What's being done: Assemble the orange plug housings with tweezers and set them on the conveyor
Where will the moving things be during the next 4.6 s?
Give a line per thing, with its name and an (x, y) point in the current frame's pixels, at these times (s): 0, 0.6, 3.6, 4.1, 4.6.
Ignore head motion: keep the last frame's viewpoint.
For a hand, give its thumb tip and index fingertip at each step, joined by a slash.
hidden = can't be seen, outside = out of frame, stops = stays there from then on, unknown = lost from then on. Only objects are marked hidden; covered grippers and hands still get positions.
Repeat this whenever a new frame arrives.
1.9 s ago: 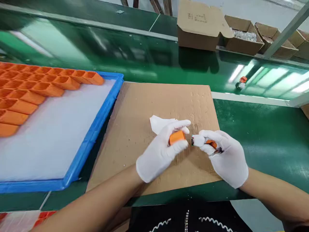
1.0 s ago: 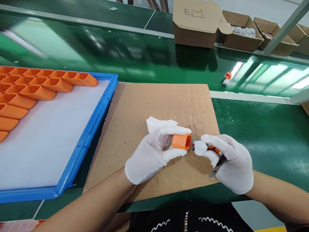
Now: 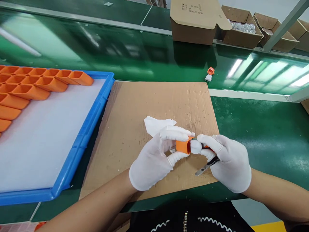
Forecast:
circuit board with orange plug cap: (199, 147) (198, 147) (188, 157) (190, 158) (191, 156)
metal tweezers: (210, 164) (206, 166) (237, 154) (226, 161) (228, 162)
left hand: (190, 155)/(187, 142) (193, 156)/(189, 144) (191, 153)/(193, 134) (189, 152)/(193, 139) (185, 149)/(193, 139)
right hand: (208, 144)/(195, 138) (203, 145)/(197, 147) (214, 157)/(213, 139) (200, 166)/(199, 159) (200, 163)/(196, 168)

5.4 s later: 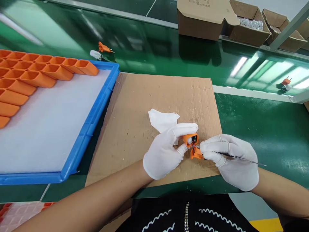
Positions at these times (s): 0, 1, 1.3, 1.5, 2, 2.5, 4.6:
orange plug housing: (191, 139) (194, 141) (193, 143) (194, 144) (181, 150) (177, 114) (86, 46)
circuit board with orange plug cap: (195, 149) (197, 153) (197, 155) (198, 155) (187, 166) (183, 128) (75, 47)
metal tweezers: (231, 156) (227, 154) (233, 155) (230, 153) (205, 143) (192, 112) (235, 136)
orange plug housing: (58, 72) (58, 72) (58, 72) (58, 72) (58, 72) (58, 72) (201, 161)
circuit board with orange plug cap: (286, 84) (286, 84) (286, 84) (286, 84) (286, 84) (286, 84) (221, 122)
left hand: (188, 142)/(194, 132) (196, 150)/(200, 134) (193, 148)/(198, 134) (193, 149)/(198, 135) (193, 151)/(194, 123) (164, 139)/(161, 110) (203, 132)/(195, 152)
right hand: (203, 152)/(199, 157) (203, 154)/(203, 153) (205, 155)/(205, 160) (202, 151)/(202, 160) (197, 149)/(187, 136) (186, 118)/(187, 120) (201, 135)/(215, 139)

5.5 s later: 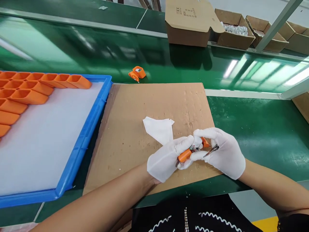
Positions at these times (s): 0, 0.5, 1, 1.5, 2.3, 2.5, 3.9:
metal tweezers: (211, 151) (219, 156) (217, 149) (219, 145) (226, 141) (229, 140) (219, 158)
orange plug housing: (184, 155) (183, 155) (186, 160) (186, 153) (182, 135) (183, 135) (189, 142)
circuit board with orange plug cap: (200, 144) (198, 144) (202, 150) (203, 150) (206, 134) (208, 132) (205, 141)
left hand: (195, 138)/(193, 154) (194, 136)/(193, 157) (199, 139)/(197, 162) (198, 137)/(194, 155) (189, 131)/(194, 125) (190, 141)/(191, 121) (193, 145)/(193, 133)
right hand: (191, 152)/(192, 135) (194, 158)/(187, 129) (197, 165)/(196, 138) (194, 153)/(196, 139) (209, 138)/(199, 133) (211, 135)/(202, 124) (207, 144)/(197, 134)

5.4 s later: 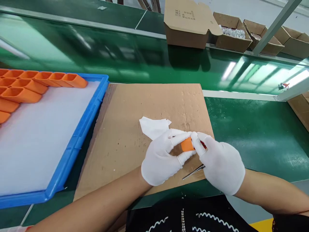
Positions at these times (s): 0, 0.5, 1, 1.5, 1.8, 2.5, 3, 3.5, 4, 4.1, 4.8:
metal tweezers: (195, 171) (216, 158) (201, 172) (230, 140) (219, 144) (205, 141) (211, 137) (238, 136) (220, 146) (218, 147) (203, 137)
orange plug housing: (187, 144) (186, 139) (187, 143) (186, 139) (191, 150) (190, 154) (189, 152) (191, 144) (191, 151) (192, 153) (187, 141)
circuit board with orange plug cap: (201, 144) (199, 139) (200, 140) (199, 140) (203, 156) (202, 165) (201, 161) (189, 155) (187, 161) (188, 163) (193, 149)
left hand: (191, 147)/(193, 135) (190, 145)/(191, 132) (191, 147)/(192, 135) (190, 144)/(192, 131) (192, 150)/(199, 142) (200, 159)/(202, 142) (199, 156)/(200, 143) (193, 154)/(197, 135) (187, 159)/(202, 145) (188, 162)/(202, 145) (179, 143)/(192, 133)
right hand: (203, 146)/(192, 136) (197, 146)/(195, 134) (207, 142)/(197, 146) (207, 135)/(202, 128) (197, 153)/(185, 141) (189, 159)/(192, 156) (189, 152)/(190, 153) (231, 138)/(211, 129) (211, 155)/(207, 147) (210, 155)/(207, 147) (208, 140)/(194, 127)

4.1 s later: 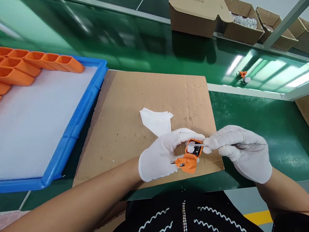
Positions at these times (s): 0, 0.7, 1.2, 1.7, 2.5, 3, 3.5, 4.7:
metal tweezers: (227, 145) (207, 133) (194, 140) (194, 139) (209, 135) (215, 138) hidden (232, 149)
orange plug housing: (194, 148) (190, 136) (190, 136) (191, 135) (192, 139) (195, 147) (196, 147) (194, 144)
circuit board with orange plug cap: (190, 159) (196, 145) (192, 145) (195, 145) (189, 150) (191, 157) (193, 158) (189, 156)
left hand: (190, 158)/(206, 142) (180, 138)/(196, 128) (182, 136)/(196, 125) (181, 136)/(197, 125) (196, 150)/(200, 131) (197, 157)/(205, 148) (193, 153)/(202, 142) (196, 157)/(201, 140)
right hand: (216, 153)/(214, 144) (212, 136)/(198, 122) (205, 144)/(192, 139) (206, 144)/(193, 140) (211, 125)/(214, 136) (201, 129)/(210, 142) unknown

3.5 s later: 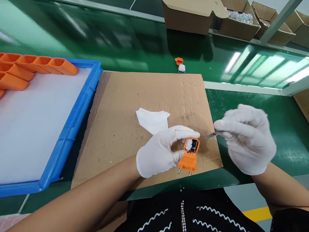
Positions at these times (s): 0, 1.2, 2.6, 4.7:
orange plug housing: (192, 145) (190, 142) (181, 122) (153, 43)
circuit board with orange plug cap: (189, 157) (185, 155) (185, 128) (156, 51)
left hand: (190, 151)/(199, 140) (193, 155)/(197, 138) (186, 132)/(189, 122) (137, 108)/(135, 103)

